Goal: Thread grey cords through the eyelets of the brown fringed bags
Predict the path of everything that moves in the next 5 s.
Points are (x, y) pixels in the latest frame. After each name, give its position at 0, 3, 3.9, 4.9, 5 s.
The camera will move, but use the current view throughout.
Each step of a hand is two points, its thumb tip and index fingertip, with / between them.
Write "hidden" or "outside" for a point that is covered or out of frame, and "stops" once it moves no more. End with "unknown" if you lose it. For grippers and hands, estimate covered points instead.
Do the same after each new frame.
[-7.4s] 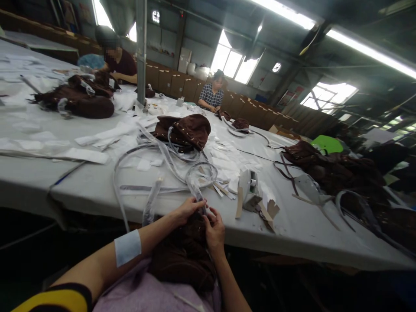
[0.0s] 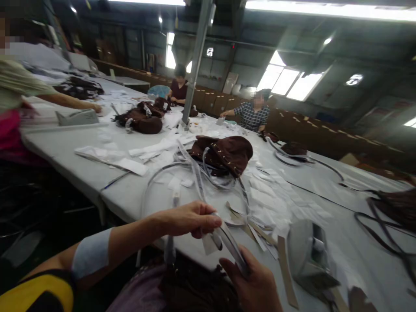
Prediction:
grey plastic-wrapped cord strap: (226, 241) (222, 233) (240, 217) (230, 225) (220, 232)
left hand: (225, 227)/(214, 233) (236, 214)/(228, 216) (257, 235)/(256, 217) (270, 224)/(271, 204) (278, 218)/(280, 203)
right hand: (224, 260)/(226, 249) (214, 236)/(218, 234) (232, 219)/(239, 214) (224, 214)/(227, 216) (219, 216)/(230, 213)

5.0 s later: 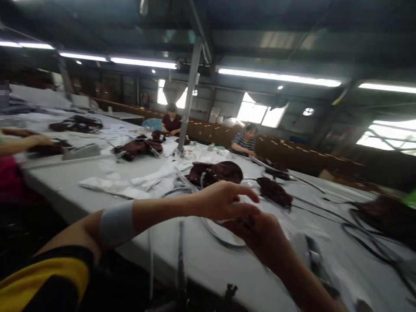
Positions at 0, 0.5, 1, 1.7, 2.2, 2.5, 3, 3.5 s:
grey plastic-wrapped cord strap: (228, 229) (214, 233) (224, 224) (226, 211) (226, 212) (231, 218) (223, 224) (213, 210)
left hand: (257, 208)/(258, 203) (235, 243)/(235, 225) (240, 236)/(241, 217) (241, 208)/(237, 202) (237, 220)/(236, 210) (234, 202)/(232, 203) (234, 211)/(228, 211) (221, 195)/(217, 195)
right hand: (225, 220)/(231, 218) (227, 227)/(227, 223) (222, 229)/(224, 225) (214, 224)/(221, 216) (221, 223)/(224, 221) (230, 223)/(230, 223) (235, 243)/(237, 251) (249, 267)/(242, 286)

